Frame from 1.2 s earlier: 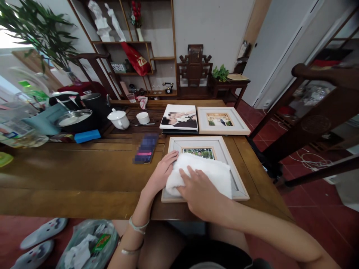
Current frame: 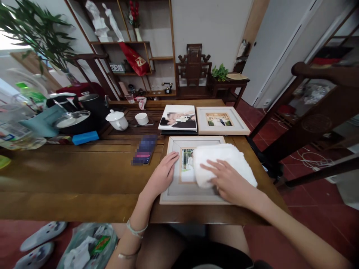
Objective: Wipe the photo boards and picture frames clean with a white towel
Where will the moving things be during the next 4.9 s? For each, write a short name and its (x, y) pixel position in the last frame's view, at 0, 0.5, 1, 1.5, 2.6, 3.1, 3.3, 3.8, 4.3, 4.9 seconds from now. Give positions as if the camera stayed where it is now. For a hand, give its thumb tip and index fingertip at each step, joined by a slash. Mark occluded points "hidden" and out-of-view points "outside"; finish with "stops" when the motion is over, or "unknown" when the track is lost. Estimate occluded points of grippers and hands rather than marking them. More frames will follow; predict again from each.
white towel: (223, 166) (222, 151) (211, 169) (209, 187) (214, 145) (217, 184) (220, 156) (222, 158) (219, 144) (220, 159)
right hand: (220, 185)/(208, 185) (217, 165)/(205, 160) (207, 188)/(192, 180) (207, 211)/(195, 212) (219, 155)/(201, 152) (224, 206)/(204, 205) (237, 170)/(215, 167) (230, 175)/(211, 173) (220, 158)/(206, 153) (222, 175)/(206, 170)

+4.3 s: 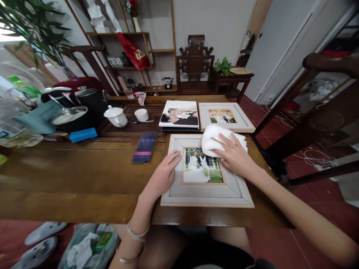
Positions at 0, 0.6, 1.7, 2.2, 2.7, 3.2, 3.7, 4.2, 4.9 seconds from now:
white towel: (223, 142) (225, 158) (220, 146) (223, 154) (220, 178) (216, 140) (213, 173) (225, 157) (223, 146)
right hand: (224, 157)/(210, 151) (227, 175)/(210, 170) (219, 161)/(202, 156) (222, 171)/(205, 162) (228, 199)/(202, 195) (224, 157)/(208, 153) (225, 190)/(203, 190) (227, 176)/(208, 169) (209, 158)/(204, 153)

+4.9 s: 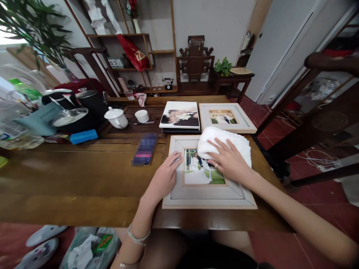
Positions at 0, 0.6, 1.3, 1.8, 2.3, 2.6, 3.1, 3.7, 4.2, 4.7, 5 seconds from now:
white towel: (224, 147) (223, 175) (219, 185) (208, 174) (206, 177) (209, 200) (218, 193) (230, 163) (210, 120) (185, 139) (197, 142)
right hand: (210, 160)/(205, 154) (221, 200)/(204, 195) (216, 214)/(198, 206) (195, 200)/(185, 191) (190, 198)/(184, 191) (191, 230)/(193, 228) (207, 226)/(203, 220) (224, 185)/(211, 181) (219, 137)/(204, 136) (186, 149)/(173, 149) (197, 152)/(183, 152)

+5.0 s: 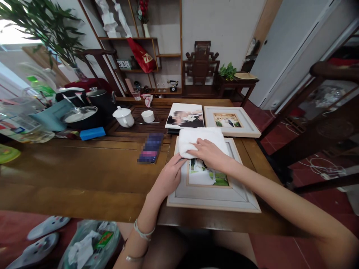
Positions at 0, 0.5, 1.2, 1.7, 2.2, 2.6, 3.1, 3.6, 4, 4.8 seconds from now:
white towel: (203, 143) (198, 142) (234, 145) (231, 149) (217, 163) (215, 172) (209, 191) (222, 165) (231, 168) (235, 167)
left hand: (179, 167)/(191, 159) (180, 167)/(191, 158) (180, 166)/(190, 158) (180, 164)/(192, 152) (184, 160)/(192, 152) (181, 161)/(191, 153) (185, 161)/(192, 153) stops
right hand: (202, 153)/(188, 152) (201, 152)/(185, 148) (235, 155)/(218, 151) (229, 158)/(216, 154) (210, 180)/(196, 173) (205, 193)/(192, 184) (190, 214)/(188, 209) (212, 181)/(201, 178) (226, 184)/(213, 183) (235, 183)/(219, 179)

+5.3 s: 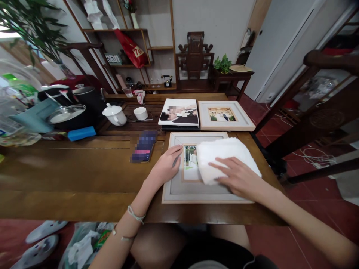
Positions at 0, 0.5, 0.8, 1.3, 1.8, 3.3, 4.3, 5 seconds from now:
white towel: (227, 161) (220, 136) (224, 147) (223, 146) (224, 139) (220, 145) (208, 179) (256, 181)
right hand: (225, 179)/(214, 181) (223, 148)/(209, 145) (222, 162)/(213, 163) (224, 161)/(211, 161) (227, 152)/(212, 148) (219, 159)/(203, 157) (192, 202)/(185, 199) (255, 199)/(235, 195)

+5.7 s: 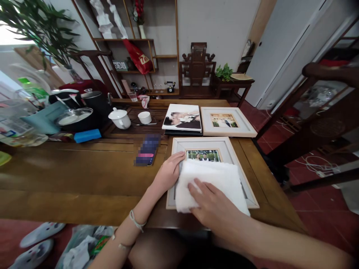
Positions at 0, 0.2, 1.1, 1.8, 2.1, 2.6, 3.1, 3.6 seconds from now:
white towel: (210, 187) (209, 174) (204, 142) (201, 143) (229, 143) (230, 175) (224, 145) (223, 150)
right hand: (194, 206)/(192, 204) (231, 184)/(208, 186) (198, 150)/(192, 153) (203, 151)/(187, 151) (235, 153)/(217, 151) (231, 195)/(212, 192) (224, 158)/(209, 156) (223, 162)/(207, 159)

